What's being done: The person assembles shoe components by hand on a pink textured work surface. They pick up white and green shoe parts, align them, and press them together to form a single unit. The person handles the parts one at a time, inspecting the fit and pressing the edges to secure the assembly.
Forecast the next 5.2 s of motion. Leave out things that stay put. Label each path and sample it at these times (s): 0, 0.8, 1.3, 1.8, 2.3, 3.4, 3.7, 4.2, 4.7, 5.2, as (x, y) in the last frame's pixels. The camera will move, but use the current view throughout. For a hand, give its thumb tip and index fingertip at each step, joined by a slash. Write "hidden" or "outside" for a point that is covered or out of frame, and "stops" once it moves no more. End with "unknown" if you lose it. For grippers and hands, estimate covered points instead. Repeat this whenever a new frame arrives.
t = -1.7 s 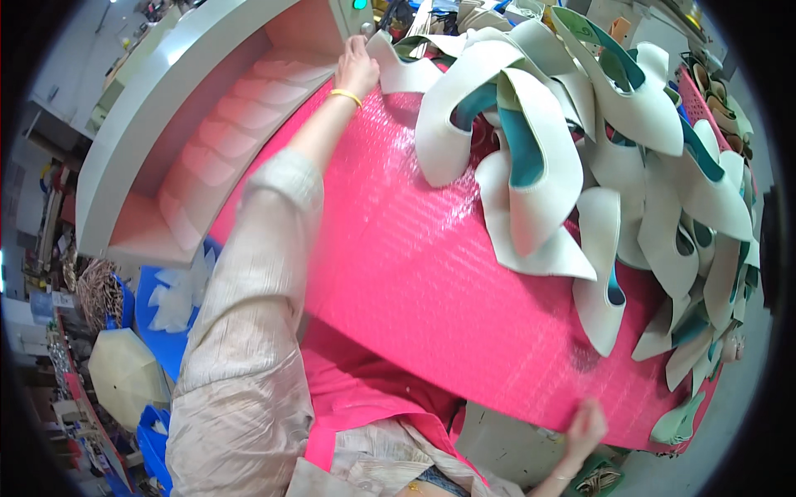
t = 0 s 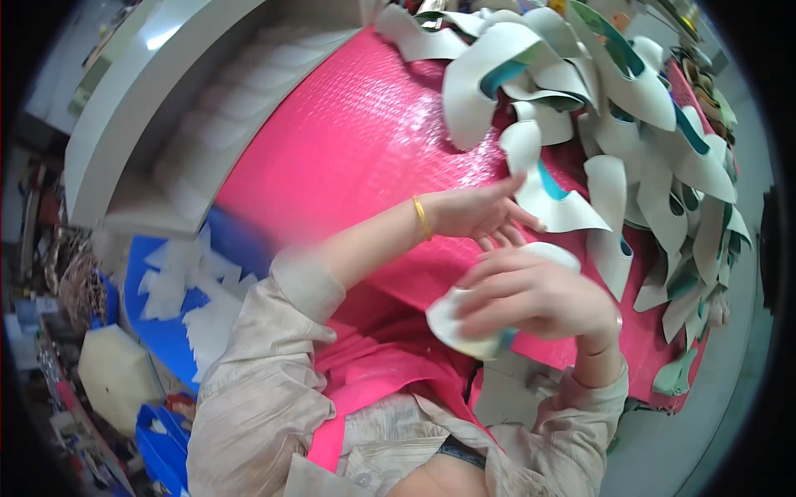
white shoe upper with teal and green lining: (479, 311) (444, 220) stops
bunch of translucent white sheets: (184, 276) (184, 276) (184, 276) (172, 277) (174, 280) (126, 280) (80, 305) (94, 439) (435, 374) (645, 381)
left hand: (530, 193)/(543, 236) (210, 264)/(213, 255) (203, 278)/(205, 279) (191, 273)/(194, 277) (231, 276)/(222, 255) (107, 278)/(108, 265) (60, 303)/(58, 288) unknown
right hand: (493, 329)/(467, 321) (491, 170)/(489, 146) (585, 152)/(583, 135) (330, 263)/(311, 249) (294, 314)/(279, 299) (310, 322)/(297, 308) (283, 343)/(265, 330) (206, 369)/(188, 291) (549, 350)/(553, 320) (692, 385)/(698, 367)

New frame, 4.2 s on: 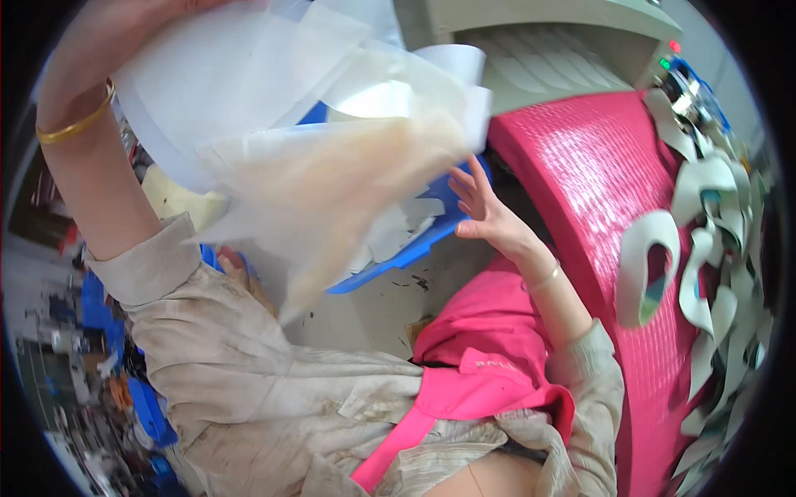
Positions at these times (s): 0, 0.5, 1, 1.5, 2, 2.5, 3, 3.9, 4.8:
bunch of translucent white sheets: (311, 137) (690, 316) (661, 484) (648, 453) (649, 457) (651, 454) (655, 464) (653, 456) (650, 457)
right hand: (454, 228)/(465, 157) (674, 386)/(687, 364) unknown

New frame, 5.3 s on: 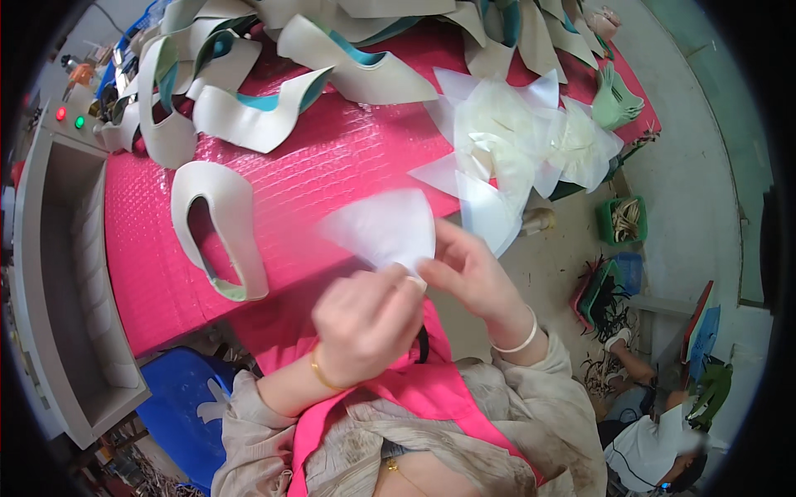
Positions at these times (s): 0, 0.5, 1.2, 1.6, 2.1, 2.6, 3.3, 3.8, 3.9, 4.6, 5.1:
white shoe upper with teal and green lining: (226, 224) (245, 203) (287, 273) (291, 283) (288, 285) (284, 280) (215, 290) (175, 281) (178, 293) stops
translucent triangular toe stiffener: (388, 227) (377, 259) (330, 201) (278, 258) (278, 260) (276, 252) (215, 244) (178, 238) stops
left hand: (411, 296)/(410, 276) (196, 197)/(194, 212) (252, 287)/(251, 267) (236, 276)/(244, 283) (237, 276)/(238, 285) (258, 280)/(244, 246) (214, 302)/(215, 266) (141, 363)/(138, 362) (137, 362)/(137, 363) (123, 347)/(105, 347) (133, 356)/(133, 362)
right hand: (420, 267)/(399, 239) (362, 217)/(355, 215) (301, 209)/(287, 221) (262, 238)/(278, 242) (265, 236)/(285, 239) (282, 253)/(283, 222) (218, 263)/(222, 239) (179, 213)/(163, 200) (183, 220)/(167, 213) (159, 314)/(153, 313) (187, 312)/(181, 312)

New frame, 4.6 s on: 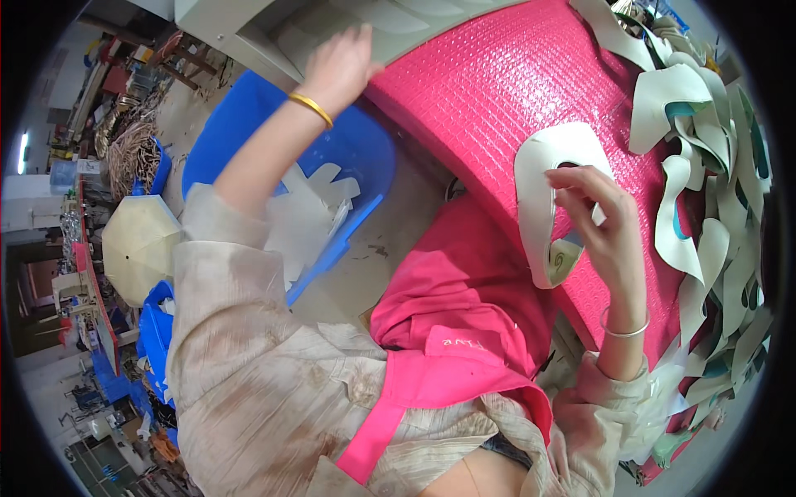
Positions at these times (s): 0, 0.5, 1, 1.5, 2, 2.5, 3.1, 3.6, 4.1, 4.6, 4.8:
white shoe upper with teal and green lining: (547, 186) (547, 186) (547, 186) (547, 186) (626, 155) (628, 144) (632, 170) (661, 185) (633, 193) (620, 181) (613, 181)
translucent triangular toe stiffener: (560, 143) (560, 143) (560, 143) (560, 143) (600, 95) (615, 108) hidden hidden (651, 135) (630, 135) (625, 136)
white curved heel stiffener strip: (302, 47) (302, 47) (354, 24) (642, 220) (693, 285) (684, 224) (688, 200) (699, 195) (679, 297) (616, 233) (596, 235)
left hand: (377, 62)/(364, 33) (347, 72)/(336, 72) outside (712, 95)/(680, 90) (661, 233)/(644, 233) (663, 172)/(661, 219) (719, 132)/(710, 173) unknown
right hand: (565, 196)/(557, 181) (561, 227)/(555, 213) (487, 114)/(512, 40) (622, 268)/(634, 193) (689, 298)/(707, 269) (688, 235)/(707, 212) (663, 244)/(717, 234) (648, 197)/(703, 206) (672, 291)/(693, 276) (641, 205)/(648, 198) (619, 207)/(627, 195)

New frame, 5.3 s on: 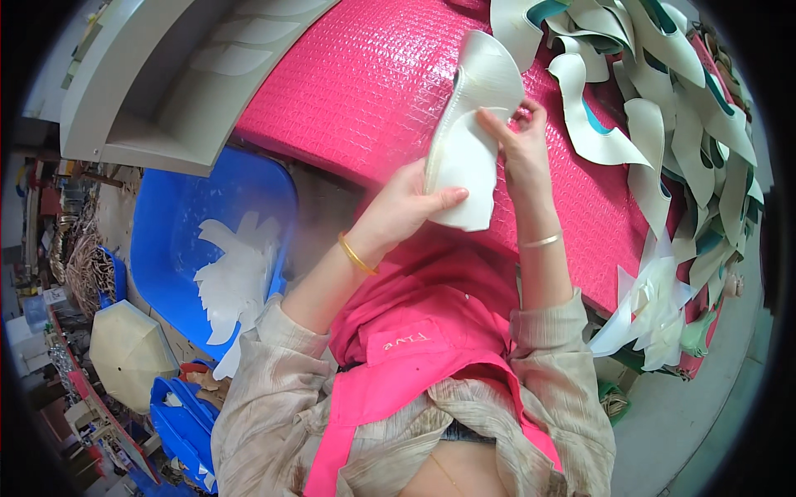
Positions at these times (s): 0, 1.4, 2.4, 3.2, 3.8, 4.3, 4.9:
white shoe upper with teal and green lining: (479, 112) (532, 111) (491, 60) (494, 99) (434, 54) (439, 104) (666, 71)
white curved heel stiffener strip: (469, 168) (537, 148) (488, 82) (498, 112) (402, 56) hidden hidden
left hand: (468, 196)/(470, 163) (493, 213)/(492, 208) (443, 32)/(464, 58) (480, 137)/(499, 136) (421, 93)/(353, 72) (323, 46)/(417, 38) outside
right hand: (480, 108)/(506, 95) (570, 82)/(574, 79) (488, 111)/(469, 113) (543, 99)/(508, 91) (405, 127)/(405, 97) (491, 46)/(467, 86) (677, 80)/(668, 55)

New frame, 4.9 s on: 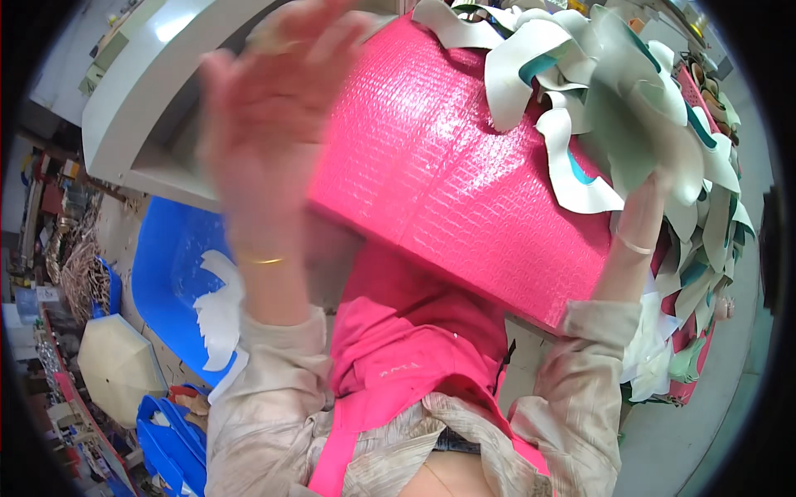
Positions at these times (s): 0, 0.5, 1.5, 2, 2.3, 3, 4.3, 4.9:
white shoe upper with teal and green lining: (628, 118) (551, 155) (479, 153) (486, 119) (482, 133) (457, 176) (417, 190) (438, 183)
left hand: (199, 67)/(289, 6) (390, 112)/(450, 168) (451, 88)/(479, 120) (404, 64)/(449, 76) (487, 201)/(482, 190) (451, 222)/(466, 196) (408, 278)/(394, 300) (446, 212)/(456, 197)
right hand: (639, 123)/(632, 99) (591, 84)/(588, 82) (492, 120)/(489, 101) (553, 110)/(529, 105) (565, 97)/(544, 103) (499, 110)/(499, 128) (474, 72)/(450, 85) (510, 200)/(497, 192)

